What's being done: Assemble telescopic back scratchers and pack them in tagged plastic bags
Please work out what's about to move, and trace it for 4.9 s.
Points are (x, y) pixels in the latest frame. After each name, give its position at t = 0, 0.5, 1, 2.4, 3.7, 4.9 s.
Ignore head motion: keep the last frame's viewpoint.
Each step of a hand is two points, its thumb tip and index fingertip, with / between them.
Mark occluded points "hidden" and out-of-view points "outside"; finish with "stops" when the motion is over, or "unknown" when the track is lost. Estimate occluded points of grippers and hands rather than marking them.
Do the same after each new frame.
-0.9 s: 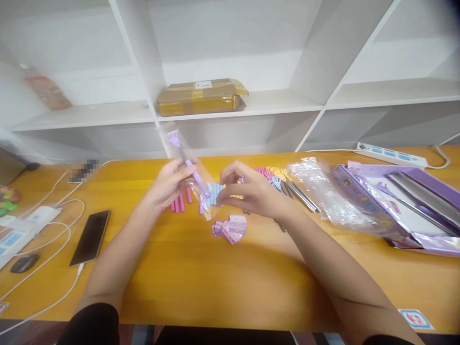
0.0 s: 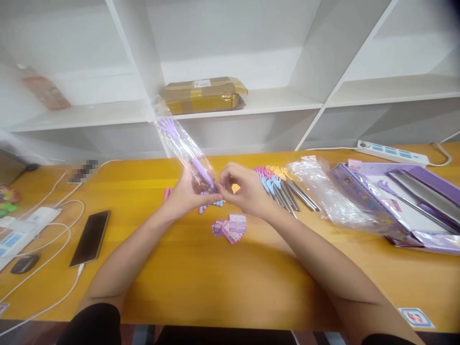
purple back scratcher in clear plastic bag: (188, 152) (193, 150) (197, 152) (197, 221) (204, 239) (208, 243)
small pink paper tag: hidden hidden hidden hidden (238, 217) (214, 187)
left hand: (223, 201)/(209, 175) (223, 196)/(215, 175) (218, 197)/(215, 189) (176, 190)/(179, 180) (207, 189)/(197, 200) (212, 187)/(202, 199)
right hand: (219, 186)/(226, 188) (214, 186)/(221, 194) (220, 191)/(220, 207) (210, 254)/(209, 267) (241, 220)/(242, 215) (217, 192)/(219, 193)

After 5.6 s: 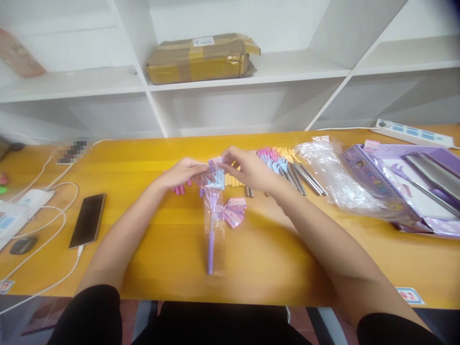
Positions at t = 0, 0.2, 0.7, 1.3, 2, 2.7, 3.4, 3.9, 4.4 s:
small pink paper tag: (215, 164) (214, 166) (211, 174) (211, 177) (211, 179) (213, 175) stops
left hand: (210, 166)/(208, 177) (211, 165)/(212, 177) (210, 165)/(206, 176) (212, 164)/(207, 176) (211, 163)/(209, 174) (217, 184)/(216, 179) (219, 178)/(214, 177) (216, 175)/(212, 177) (213, 182)/(214, 178)
right hand: (220, 166)/(225, 165) (219, 165)/(222, 164) (219, 167)/(212, 166) (219, 172)/(212, 172) (223, 173)/(215, 174) (221, 173)/(218, 175) (219, 177)/(224, 179) (214, 176)/(213, 172) (225, 178)/(217, 173)

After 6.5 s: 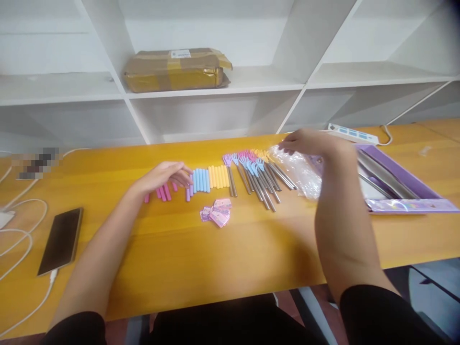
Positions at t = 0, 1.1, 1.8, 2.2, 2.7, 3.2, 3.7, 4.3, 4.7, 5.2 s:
telescopic metal rod with purple claw: (241, 172) hidden (242, 144) (247, 123) (237, 122) (234, 119) (227, 124) (216, 142) (209, 148) (207, 150)
purple handle grip: (188, 191) (187, 189) (185, 183) (180, 165) (177, 161) (169, 156) (160, 153) (154, 154) (159, 157) (160, 157)
left hand: (186, 163)/(192, 175) (191, 187)/(187, 181) (188, 187)/(183, 189) (186, 163)/(187, 168) (184, 161)/(191, 156) (177, 153)/(184, 149) (168, 152)/(175, 146) (162, 156)/(171, 152) (166, 159)/(175, 157) (168, 159)/(175, 159)

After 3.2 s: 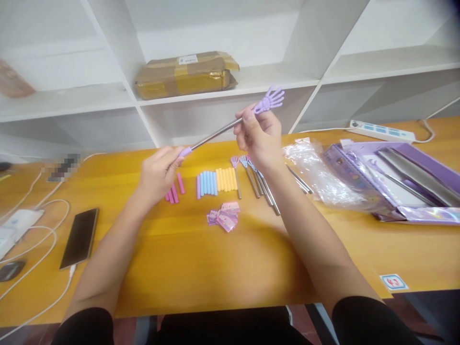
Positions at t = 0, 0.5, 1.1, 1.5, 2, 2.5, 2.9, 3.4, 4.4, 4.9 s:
telescopic metal rod with purple claw: (234, 124) (227, 128) (217, 147) (210, 153) (208, 155) (207, 157) (197, 160) (198, 157) (198, 160) (199, 132)
purple handle grip: (175, 160) (166, 157) (160, 158) (165, 161) (166, 161) (170, 167) (157, 168) (154, 166) (150, 169) (97, 148)
left hand: (182, 157)/(190, 152) (174, 156)/(181, 150) (168, 160)/(177, 155) (172, 163)/(181, 160) (174, 162)/(181, 162) (179, 170)/(182, 167) (176, 168)/(177, 165) (177, 165)/(180, 161) (175, 168)/(186, 161) (124, 145)/(132, 144)
right hand: (246, 108)/(236, 117) (252, 112)/(252, 109) (235, 147)/(243, 139) (222, 155)/(229, 148) (214, 155)/(222, 152) (220, 157)/(224, 144) (217, 160)/(213, 159) (211, 156)/(214, 157) (208, 158)/(212, 158) (260, 123)/(263, 122)

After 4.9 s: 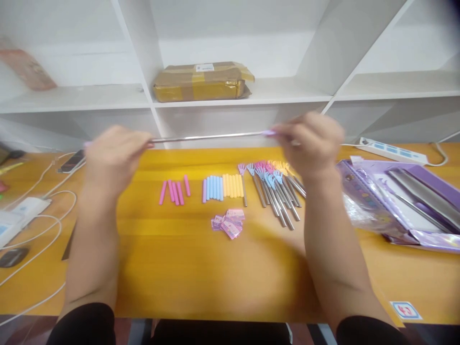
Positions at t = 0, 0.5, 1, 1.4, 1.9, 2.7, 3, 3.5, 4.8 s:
telescopic metal rod with purple claw: (223, 136) (245, 118) (252, 123) (245, 122) (244, 125) (220, 164) (220, 164) (220, 163) (249, 119)
purple handle grip: (117, 144) (62, 133) (84, 139) (74, 137) (87, 138) (169, 167) (169, 168) (169, 169) (64, 137)
left hand: (142, 142)/(149, 143) (101, 133)/(95, 124) (119, 138)/(113, 133) (115, 137)/(109, 133) (133, 139)/(130, 137) (193, 166)/(194, 169) (194, 169)/(195, 168) (194, 169)/(196, 171) (110, 137)/(105, 135)
right hand: (276, 133)/(279, 132) (349, 105)/(374, 105) (357, 101)/(374, 108) (350, 99)/(367, 108) (337, 117)/(340, 114) (225, 158)/(229, 167) stops

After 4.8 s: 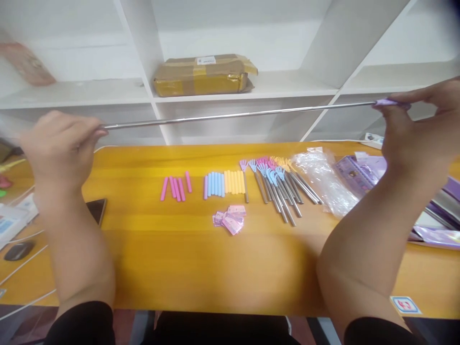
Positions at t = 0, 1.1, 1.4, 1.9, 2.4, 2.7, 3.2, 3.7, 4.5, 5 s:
telescopic metal rod with purple claw: (252, 113) (255, 113) (255, 113) (253, 114) (251, 114) (222, 155) (220, 162) (221, 163) (223, 152) (248, 115)
purple handle grip: (65, 132) (64, 132) (64, 131) (64, 131) (76, 132) (160, 169) (161, 168) (162, 170) (144, 161) (57, 132)
left hand: (111, 132)/(106, 130) (108, 132)/(103, 128) (102, 135)/(99, 127) (110, 133)/(101, 127) (120, 132)/(117, 130) (185, 165)/(197, 159) (184, 168)/(192, 170) (183, 169)/(192, 169) (161, 156)/(171, 152) (100, 130)/(98, 127)

